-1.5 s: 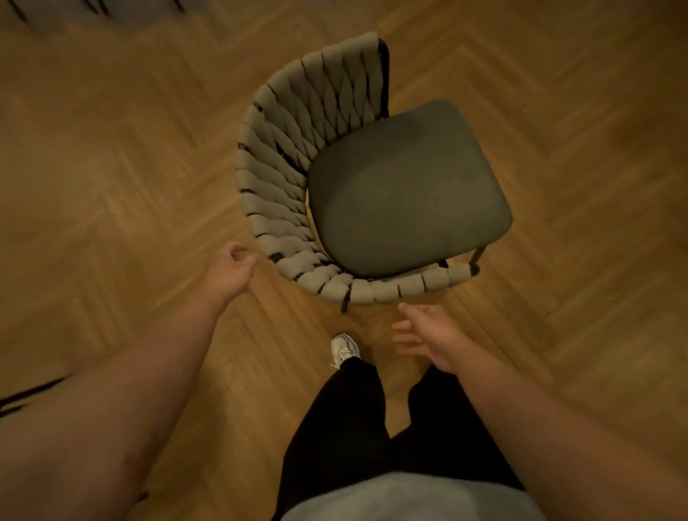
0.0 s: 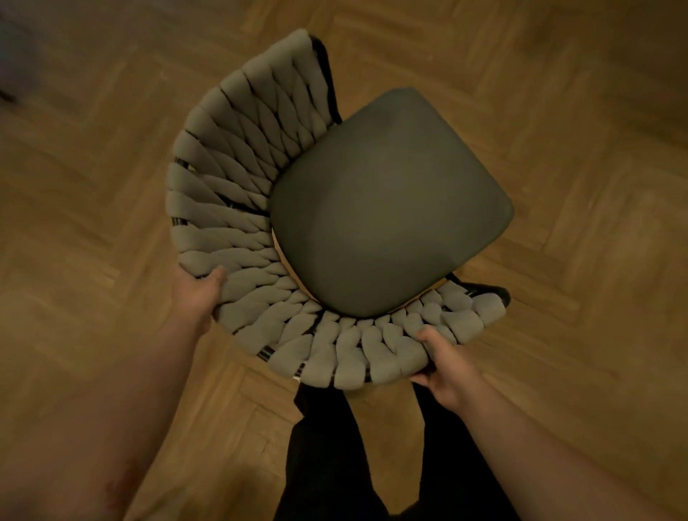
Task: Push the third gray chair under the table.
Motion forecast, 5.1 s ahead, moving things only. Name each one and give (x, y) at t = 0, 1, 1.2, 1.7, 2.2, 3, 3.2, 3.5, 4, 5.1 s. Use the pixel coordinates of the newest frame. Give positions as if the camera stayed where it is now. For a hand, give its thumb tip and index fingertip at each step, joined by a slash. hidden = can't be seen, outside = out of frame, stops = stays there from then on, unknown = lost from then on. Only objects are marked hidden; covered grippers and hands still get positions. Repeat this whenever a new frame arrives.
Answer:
gray-seat chair with woven back: (344, 226) (351, 228) (339, 221) (323, 224) (378, 285) (427, 295) (428, 299) (420, 321) (422, 372) (423, 486)
left hand: (225, 263)/(205, 254) (216, 169)/(206, 161) (221, 161)/(217, 143) (227, 157)/(233, 131) (310, 167)/(320, 144) (413, 144)/(410, 145) (433, 141)/(431, 145) (463, 153)/(457, 167) (532, 227)/(509, 233) (545, 358)/(508, 361)
right hand: (411, 334)/(412, 325) (342, 348)/(352, 349) (326, 342)/(342, 350) (301, 355)/(312, 356) (322, 394)/(331, 403) (325, 378)/(324, 383) (317, 367)/(313, 371) (309, 362)/(306, 367) (303, 373)/(297, 376) (290, 463)/(293, 459)

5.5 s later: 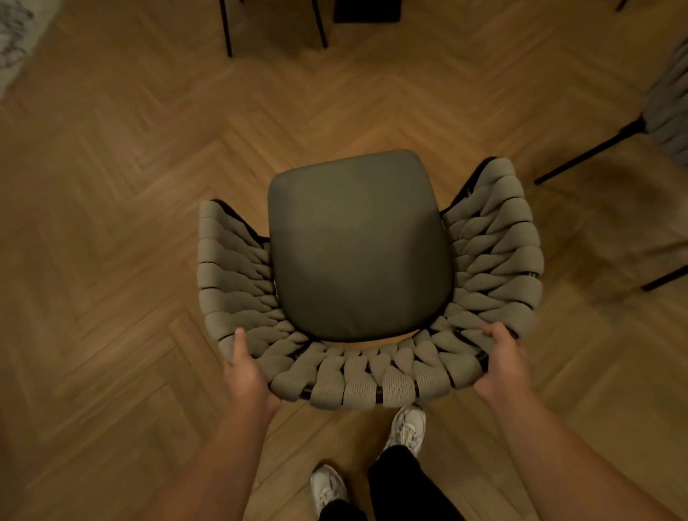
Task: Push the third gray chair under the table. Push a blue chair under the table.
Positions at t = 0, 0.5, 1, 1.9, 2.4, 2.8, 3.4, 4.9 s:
gray-seat chair with woven back: (365, 279) (390, 212) (368, 143) (361, 39) (345, 0) outside outside (346, 45)
left hand: (242, 327)/(254, 335) (274, 242)/(275, 253) (255, 156)/(269, 178) (260, 56)/(274, 76) (254, 10)/(266, 33) outside outside (368, 13)/(371, 28)
right hand: (482, 329)/(482, 319) (489, 260)/(492, 254) (455, 184)/(462, 180) (427, 66)/(438, 70) (408, 24)/(419, 32) outside/(406, 10) outside (397, 92)/(398, 111)

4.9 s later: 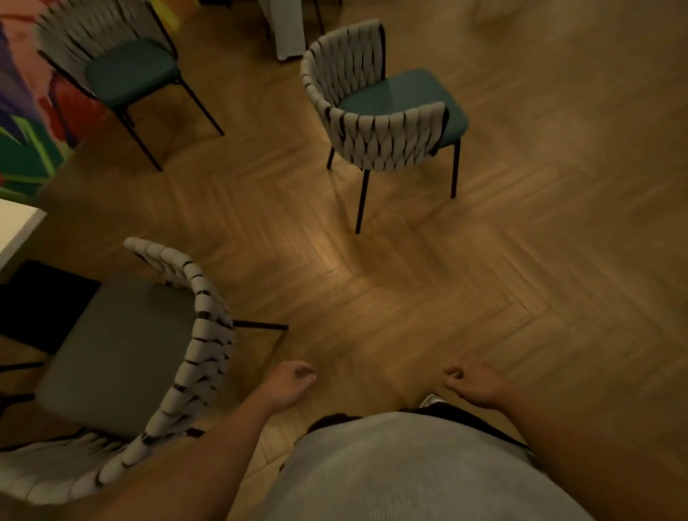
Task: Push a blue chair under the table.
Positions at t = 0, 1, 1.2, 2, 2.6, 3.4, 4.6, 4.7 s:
left hand: (315, 376)/(313, 372) (270, 204)/(273, 208) (281, 175)/(283, 181) (299, 53)/(298, 56) (337, 43)/(335, 40) (333, 45)/(333, 41) (369, 28)/(375, 24) (374, 28)/(379, 24)
right hand: (445, 377)/(444, 376) (371, 192)/(370, 197) (368, 168)/(365, 173) (360, 113)/(361, 131) (354, 114)/(355, 128) (367, 110)/(367, 124) (348, 105)/(352, 120) (350, 106)/(353, 120)

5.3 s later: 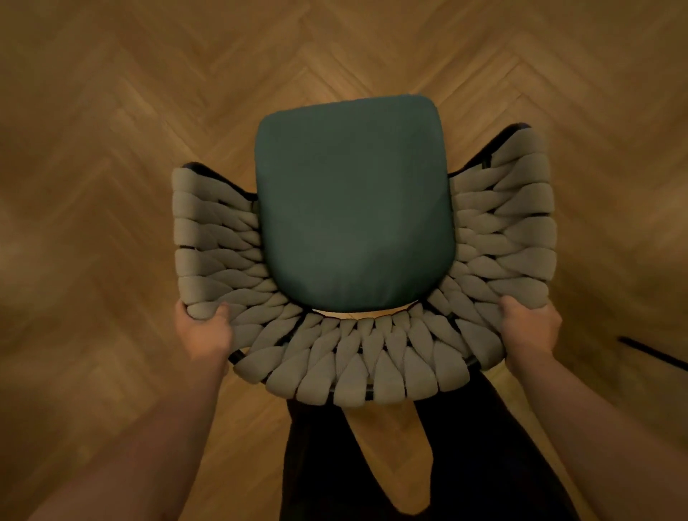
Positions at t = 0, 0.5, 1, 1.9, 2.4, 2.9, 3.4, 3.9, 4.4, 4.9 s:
blue-seat chair with woven back: (360, 247) (356, 256) (398, 279) (434, 359) (458, 433) (451, 421) (433, 463) outside outside outside
left hand: (225, 300)/(201, 290) (227, 307)/(201, 289) (253, 281)/(237, 259) (331, 271)/(334, 242) (401, 322)/(405, 290) (391, 313)/(399, 288) (401, 358)/(418, 327) (420, 457)/(427, 413) outside outside
right hand: (501, 295)/(513, 289) (503, 297)/(513, 289) (514, 387)/(532, 379) outside outside outside outside outside outside outside

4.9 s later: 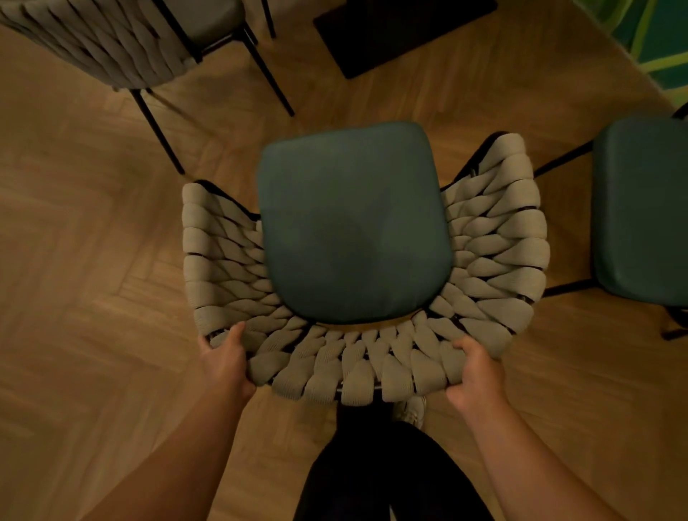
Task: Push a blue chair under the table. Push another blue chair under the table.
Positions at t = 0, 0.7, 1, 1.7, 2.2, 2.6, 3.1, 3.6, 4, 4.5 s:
blue-seat chair with woven back: (361, 258) (380, 200) (384, 184) (387, 147) (383, 121) stops
left hand: (240, 320)/(216, 319) (281, 224)/(253, 222) (307, 194)/(276, 196) (349, 146)/(330, 161) (388, 147)/(383, 162) (430, 126)/(423, 139) (626, 230)/(594, 230) outside outside outside
right hand: (447, 342)/(452, 323) (475, 234)/(476, 231) (498, 191)/(500, 187) (539, 108)/(538, 114) (595, 170)/(580, 182) (659, 234)/(646, 235) outside outside outside outside

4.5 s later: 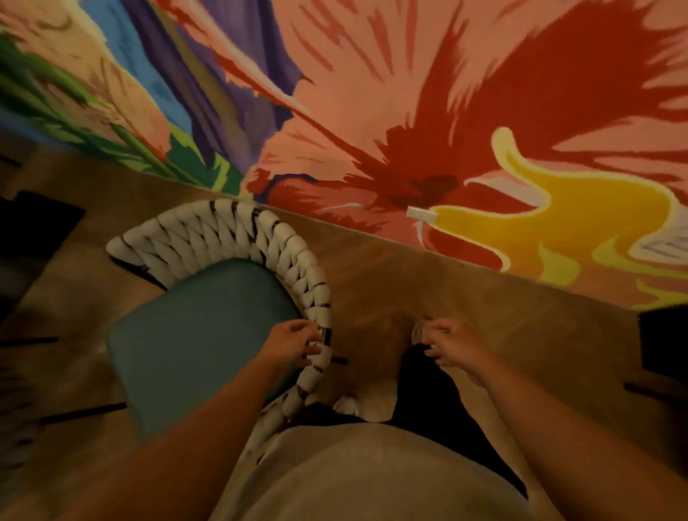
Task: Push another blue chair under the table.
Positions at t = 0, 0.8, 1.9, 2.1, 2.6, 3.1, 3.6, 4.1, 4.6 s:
blue-seat chair with woven back: (215, 322) (215, 322) (234, 317) (235, 315) (228, 282) (211, 235) (184, 218) (145, 199) (112, 180)
left hand: (314, 330)/(318, 331) (313, 316)/(314, 313) (311, 341)/(313, 367) (318, 338)/(312, 369) (286, 324)/(269, 349) (210, 286)/(199, 300) (134, 276)/(154, 285) (67, 251)/(89, 271) (26, 221)/(49, 246)
right hand: (427, 329)/(422, 328) (310, 167)/(308, 172) (229, 225)/(224, 221) (230, 221)/(224, 218) (248, 192)/(248, 189) (247, 161)/(248, 158) (224, 147)/(228, 144) (186, 131)/(194, 127) (148, 112)/(151, 108)

